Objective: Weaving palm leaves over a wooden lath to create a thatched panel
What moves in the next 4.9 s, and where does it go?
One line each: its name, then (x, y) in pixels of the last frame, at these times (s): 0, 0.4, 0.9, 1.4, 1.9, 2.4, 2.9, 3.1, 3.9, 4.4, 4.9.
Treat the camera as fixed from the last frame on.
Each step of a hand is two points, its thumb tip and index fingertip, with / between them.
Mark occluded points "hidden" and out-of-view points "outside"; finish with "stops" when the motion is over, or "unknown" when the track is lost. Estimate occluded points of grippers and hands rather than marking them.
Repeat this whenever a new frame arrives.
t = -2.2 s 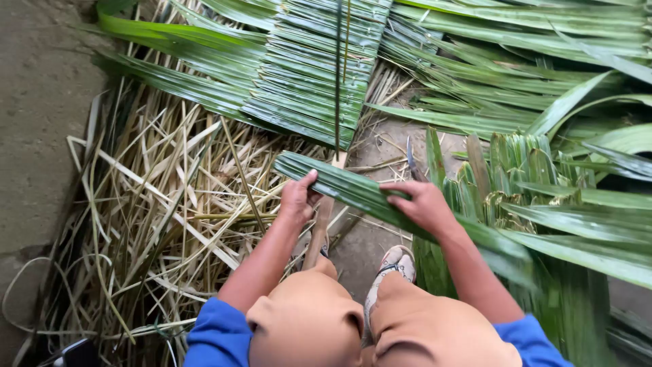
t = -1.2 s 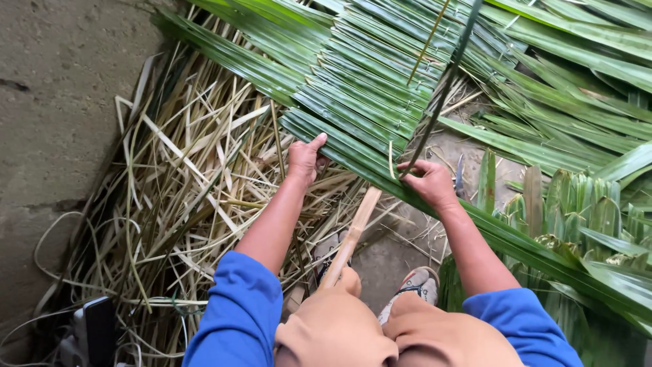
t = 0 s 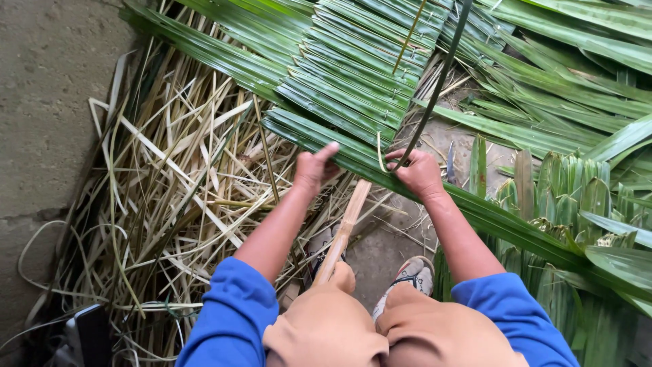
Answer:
long green palm leaf: (377, 170) (373, 170) (374, 168) (355, 162) (336, 153) (279, 132) (272, 156) (270, 161) (269, 168) (266, 156) (271, 127)
left hand: (335, 146)/(325, 153) (366, 161)/(357, 169) (368, 163)/(354, 168) (363, 163)/(353, 170) (363, 164)/(362, 179) (306, 131)/(296, 140) (301, 147)/(293, 158) (303, 150)/(293, 165) (302, 152)/(295, 167) (298, 143)/(289, 156) (330, 136)/(318, 153)
right hand: (388, 170)/(388, 158) (388, 171)/(387, 159) (386, 164)/(392, 167) (379, 168)/(380, 167) (374, 155)/(377, 153) (377, 157)/(378, 156) (386, 160)/(384, 155) (384, 164)/(384, 156) (387, 171)/(380, 171) (378, 163)/(375, 163) (382, 156)/(378, 161)

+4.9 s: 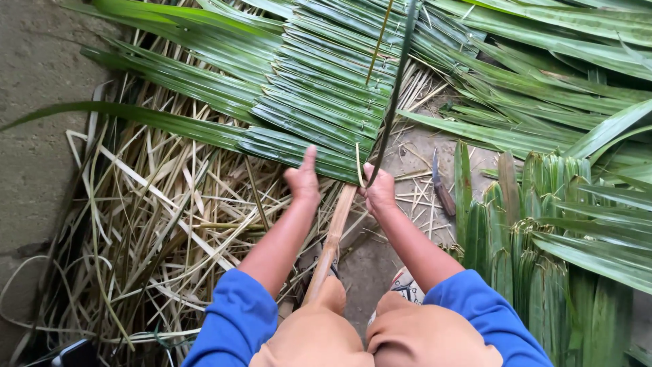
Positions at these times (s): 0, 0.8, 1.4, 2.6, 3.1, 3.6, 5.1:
long green palm leaf: (255, 142) (255, 134) (253, 133) (249, 135) (252, 133) (251, 133) (237, 128)
thatch panel on wooden lath: (334, 73) (334, 73) (334, 73) (334, 73) (334, 73) (334, 73) (321, 67)
thin stitching strip: (398, 82) (398, 82) (392, 42) (346, 245) (306, 254) (306, 253) (213, 139)
left hand: (314, 147)/(304, 164) (340, 149)/(327, 159) (342, 152)/(331, 161) (341, 147)/(330, 158) (338, 151)/(328, 160) (337, 149)/(328, 158) (314, 140)/(311, 151)
right hand: (367, 163)/(364, 168) (363, 158)/(366, 161) (373, 76)/(373, 74) (363, 149)/(360, 148) (359, 150)/(357, 149) (354, 156)/(356, 153) (351, 169)/(345, 172)

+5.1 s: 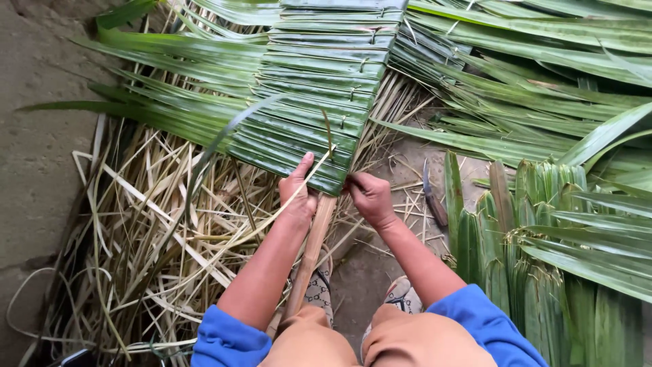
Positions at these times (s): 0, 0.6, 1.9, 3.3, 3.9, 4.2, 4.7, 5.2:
long green palm leaf: (234, 145) (238, 148) (249, 148) (248, 145) (248, 149) (266, 110) (284, 114) (285, 114)
thatch panel on wooden lath: (314, 87) (314, 91) (336, 84) (333, 82) (334, 80) (347, 60) (366, 65) (363, 66)
thin stitching strip: (209, 158) (217, 215) (331, 265) (362, 145) (361, 136) (379, 107) (391, 122) (397, 117)
left hand: (310, 155)/(308, 165) (312, 153)/(307, 164) (336, 162)/(329, 171) (349, 172)/(341, 175) (341, 171)/(337, 176) (367, 136)/(362, 145) (375, 148)/(366, 157) (380, 146)/(375, 156)
right hand: (347, 183)/(340, 187) (335, 184)/(331, 183) (357, 181)/(357, 178) (352, 119)/(359, 121) (353, 128)/(358, 127) (386, 138)/(383, 137) (366, 170)/(367, 168) (356, 196)/(364, 157)

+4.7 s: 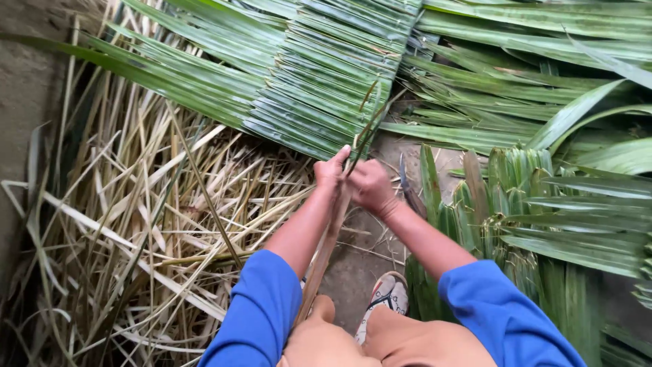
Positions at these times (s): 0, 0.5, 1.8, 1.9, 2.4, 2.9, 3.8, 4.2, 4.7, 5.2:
long green palm leaf: (251, 124) (252, 125) (251, 126) (253, 124) (234, 111) stops
thatch panel on wooden lath: (331, 69) (328, 71) (327, 83) (333, 82) (325, 54) stops
thin stitching strip: (367, 133) (375, 133) (366, 195) (380, 178) (369, 137) stops
stacked green palm leaves: hidden hidden hidden hidden hidden (465, 306) (450, 278) (447, 293) (440, 318) (421, 309)
left hand: (347, 152)/(339, 161) (353, 151)/(349, 160) (349, 149)/(337, 150) (342, 151)/(333, 162) (316, 226)/(311, 213) (288, 267)/(288, 257) (505, 309)/(452, 268) (494, 290)/(482, 262) (470, 274)/(451, 252) (482, 270)/(471, 252)
right hand: (342, 177)/(343, 175) (335, 205)/(340, 166) (322, 225)/(336, 238) (328, 248)/(331, 226) (416, 300)/(425, 288) (432, 299)/(459, 286) outside outside/(512, 356) (538, 362)/(546, 357) (420, 322)/(435, 302)

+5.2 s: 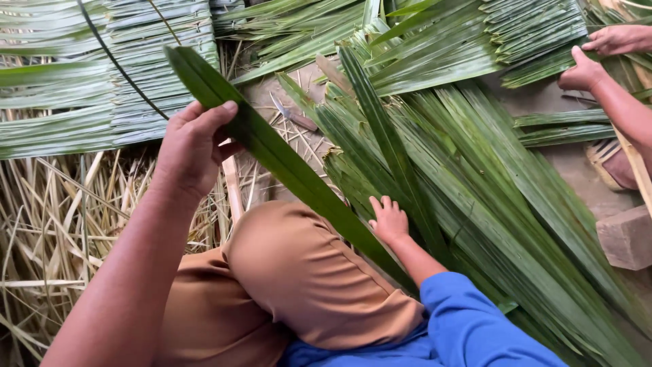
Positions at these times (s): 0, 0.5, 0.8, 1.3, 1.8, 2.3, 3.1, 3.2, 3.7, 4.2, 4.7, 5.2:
stacked green palm leaves: (316, 194) (316, 189) (315, 183) (328, 155) (338, 152) (343, 153) (338, 158) (336, 159) (328, 141) (290, 152) (286, 167) (293, 166)
left hand: (235, 105)/(231, 101) (220, 98)/(216, 98) (232, 96)/(225, 90) (254, 108)/(251, 93) (264, 116)/(263, 107) (265, 112)/(265, 110) (267, 119)/(264, 115) (266, 119)/(262, 115) (228, 84)/(221, 84) (133, 187)/(142, 189) (152, 189)/(154, 199) (158, 180)/(160, 186)
right hand: (372, 224)/(374, 200) (406, 196)/(401, 187) (400, 173)/(401, 154) (293, 135)/(302, 112) (311, 137)/(313, 122) (311, 138)/(313, 128) (306, 143)/(312, 131) (303, 144)/(308, 133) (298, 155)/(299, 125) (242, 166)/(222, 159) (250, 166)/(239, 159) (251, 163)/(238, 155)

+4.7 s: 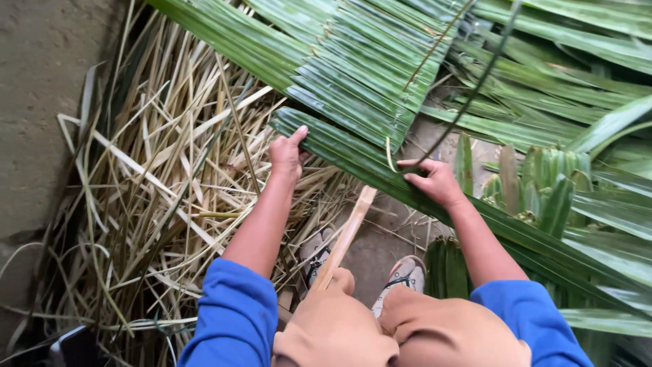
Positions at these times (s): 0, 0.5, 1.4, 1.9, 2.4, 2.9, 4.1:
stacked green palm leaves: (407, 189) (413, 189) (414, 189) (415, 191) (413, 187) (376, 174) (291, 117)
left hand: (303, 127)/(295, 134) (313, 122)/(307, 127) (374, 164)/(368, 169) (382, 164)/(373, 169) (381, 169)/(370, 176) (378, 163)/(368, 171) (332, 127)/(323, 135)
right hand: (408, 182)/(404, 167) (411, 178)/(406, 163) (409, 177)/(403, 162) (409, 177)/(404, 162) (402, 178)/(406, 170) (384, 159)/(387, 162) (389, 164)/(394, 162)

